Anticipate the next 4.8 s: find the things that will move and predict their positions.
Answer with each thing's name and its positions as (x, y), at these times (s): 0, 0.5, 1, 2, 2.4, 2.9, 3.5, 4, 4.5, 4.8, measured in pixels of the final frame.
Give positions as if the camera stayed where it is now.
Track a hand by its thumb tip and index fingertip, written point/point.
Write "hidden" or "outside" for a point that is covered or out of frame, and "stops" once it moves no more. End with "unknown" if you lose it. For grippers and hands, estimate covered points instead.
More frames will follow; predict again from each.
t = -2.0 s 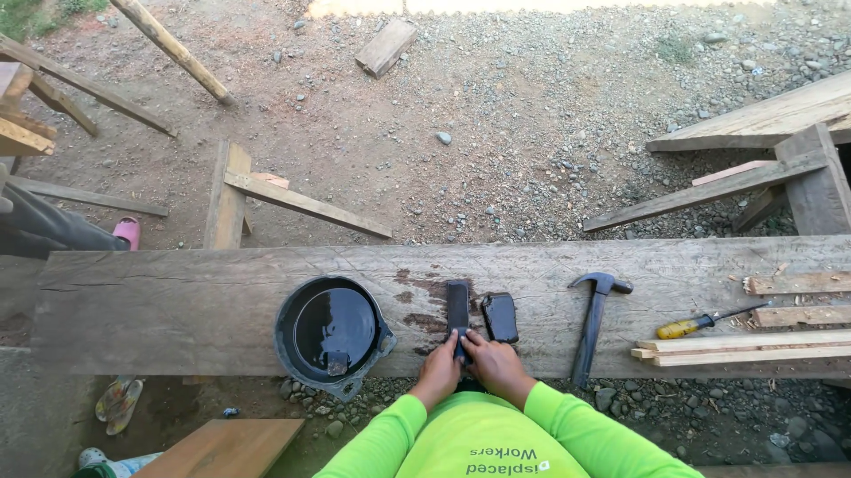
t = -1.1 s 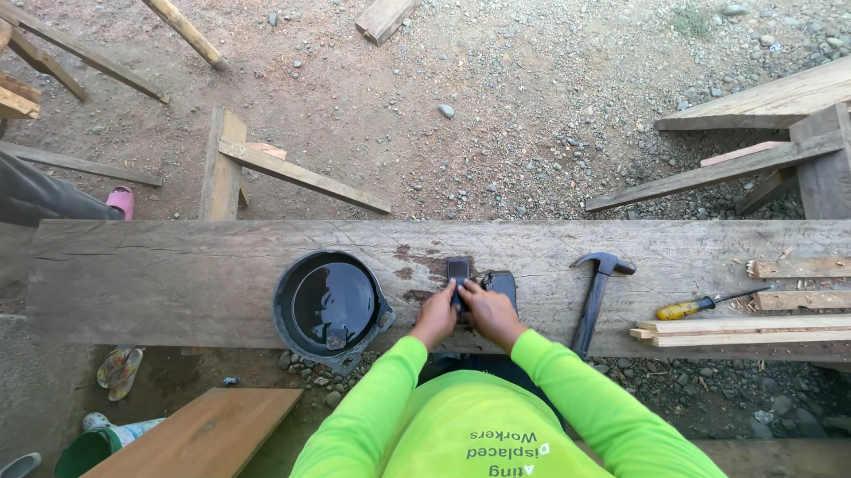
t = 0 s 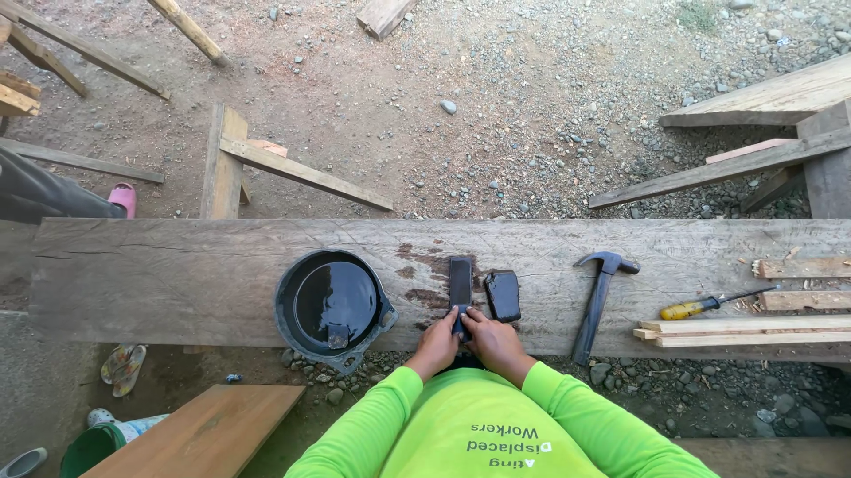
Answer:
flat metal plane blade: (460, 323) (459, 305) (458, 285) (460, 310) (459, 306) (458, 290) (459, 285) (462, 287) (462, 302) (461, 306)
left hand: (459, 335)/(455, 305) (457, 316)/(455, 289) (456, 295)/(454, 267) (457, 322)/(456, 294) (457, 319)/(455, 290) (458, 300)/(455, 272) (458, 295)/(455, 268) (460, 297)/(458, 270) (460, 311)/(456, 285) (459, 316)/(456, 290)
right hand: (469, 343)/(463, 314) (469, 329)/(462, 300) (466, 307)/(460, 280) (468, 333)/(462, 306) (469, 329)/(462, 301) (467, 311)/(461, 284) (466, 305)/(461, 279) (469, 308)/(463, 283) (470, 321)/(464, 295) (468, 326)/(463, 299)

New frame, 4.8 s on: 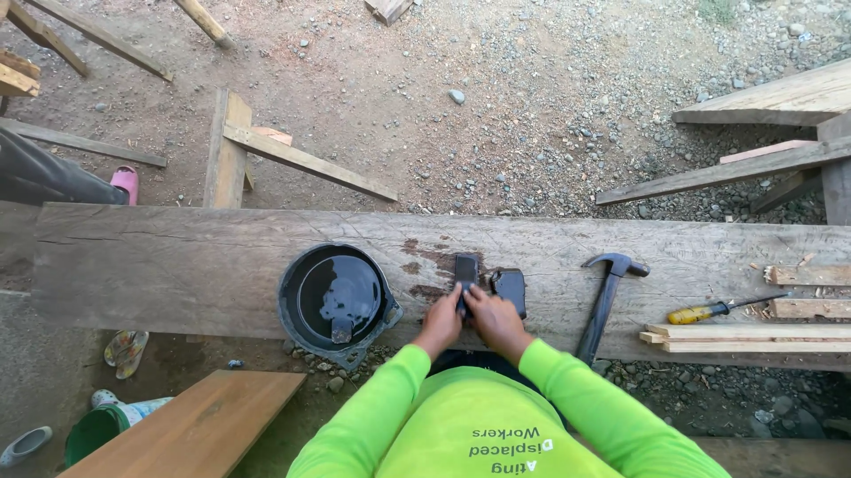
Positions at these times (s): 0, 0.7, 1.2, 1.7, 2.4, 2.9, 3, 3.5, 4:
flat metal plane blade: (464, 300) (464, 317) (470, 284) (493, 318) (451, 350) (448, 367) (454, 364) (502, 371) (517, 371)
left hand: (461, 310)/(459, 283) (462, 327)/(460, 299) (467, 298)/(457, 268) (509, 359)/(508, 347) (431, 370)/(426, 345) (441, 383)/(432, 359) (451, 381)/(440, 362) (486, 364)/(484, 367) (529, 392)/(522, 365)
right hand: (471, 320)/(466, 293) (472, 338)/(467, 308) (474, 318)/(483, 278) (504, 327)/(485, 315) (466, 355)/(451, 333) (464, 373)/(448, 355) (470, 370)/(455, 353) (513, 372)/(495, 353) (527, 368)/(511, 349)

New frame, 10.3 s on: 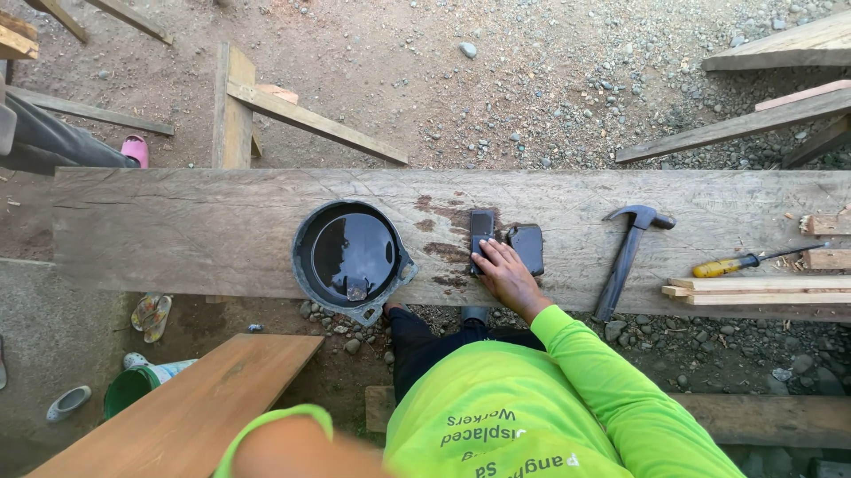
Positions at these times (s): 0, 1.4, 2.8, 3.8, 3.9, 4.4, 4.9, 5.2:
flat metal plane blade: (481, 252) (479, 254) (479, 260) (478, 244) (479, 253) (481, 245) (477, 264) (477, 290)
right hand: (479, 272)/(473, 251) (486, 277)/(478, 254) (487, 276)/(479, 256) (482, 264)/(477, 250) (482, 274)/(478, 256) (482, 266)/(478, 250) (481, 284)/(477, 269) (487, 304)/(479, 285)

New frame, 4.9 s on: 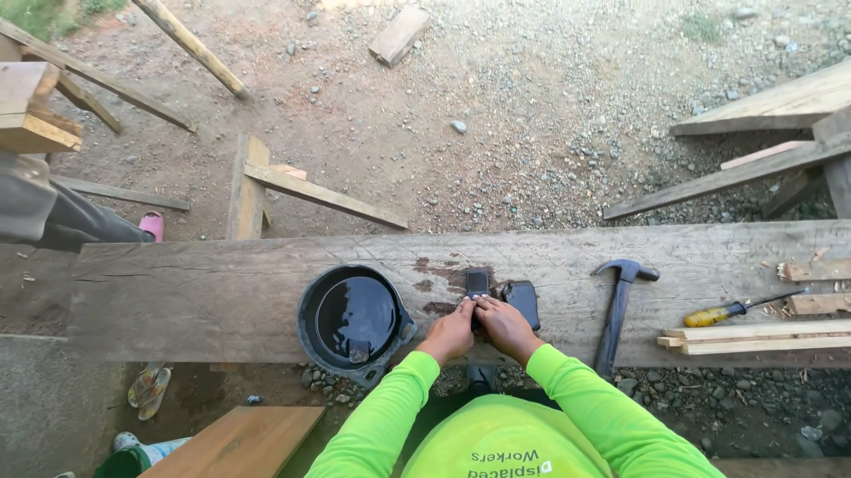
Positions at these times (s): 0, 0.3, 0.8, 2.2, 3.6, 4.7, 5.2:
flat metal plane blade: (475, 307) (476, 333) (476, 310) (474, 297) stops
left hand: (463, 330)/(471, 301) (460, 361)/(466, 322) (464, 338)/(469, 305) (458, 322)/(466, 289) (463, 334)/(469, 302) (466, 332)/(470, 298) (464, 327)/(467, 293)
right hand: (479, 327)/(475, 312) (487, 347)/(477, 328) (482, 331)/(476, 313) (482, 316)/(476, 300) (485, 326)/(478, 309) (486, 327)/(479, 307) (482, 319)/(477, 305)

